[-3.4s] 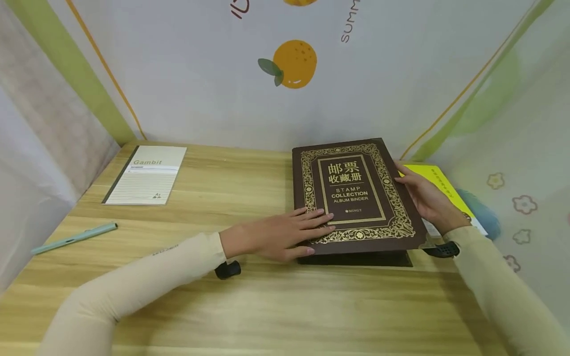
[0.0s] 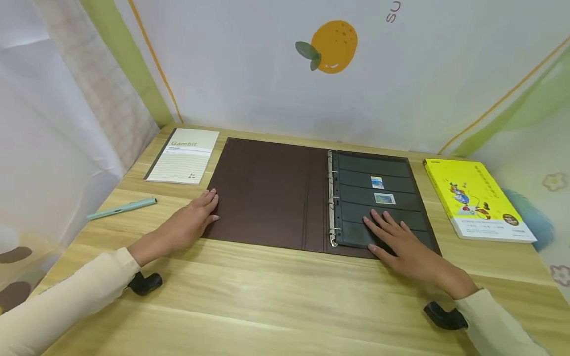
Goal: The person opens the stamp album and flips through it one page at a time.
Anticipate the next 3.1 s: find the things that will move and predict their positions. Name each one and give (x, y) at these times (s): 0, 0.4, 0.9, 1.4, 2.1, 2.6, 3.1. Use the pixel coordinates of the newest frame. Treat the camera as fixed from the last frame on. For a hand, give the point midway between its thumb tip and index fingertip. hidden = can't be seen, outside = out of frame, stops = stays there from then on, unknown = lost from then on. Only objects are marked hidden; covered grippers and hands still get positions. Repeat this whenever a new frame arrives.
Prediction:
black page with two blue landscape stamps: (379, 200) (379, 200) (379, 200) (381, 201) (380, 198) (382, 187) (384, 172)
left hand: (215, 208) (234, 203) (292, 237) (289, 243) unknown
right hand: (366, 234) (390, 204) (407, 165) (403, 168) (419, 154) unknown

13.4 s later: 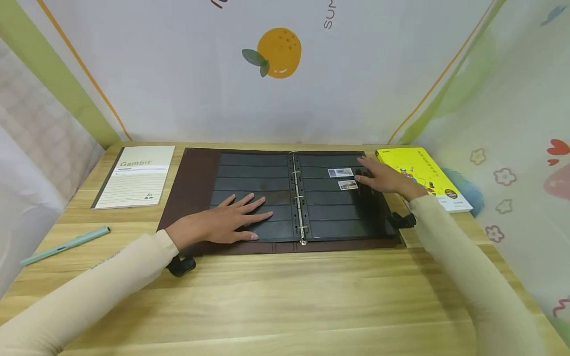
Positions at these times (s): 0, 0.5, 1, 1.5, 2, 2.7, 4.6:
black page with two wide pale stamps: (339, 195) (339, 195) (339, 195) (339, 195) (340, 195) (340, 195) (349, 181)
right hand: (357, 170) (357, 159) (356, 157) (356, 154) (362, 146) (362, 165) (383, 167)

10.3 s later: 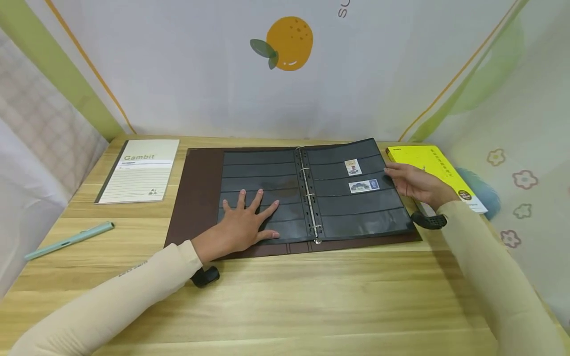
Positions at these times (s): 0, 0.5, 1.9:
black page with portrait and blue-white stamps: (353, 189) (359, 179) (336, 157)
right hand: (383, 164) (397, 168) (354, 128)

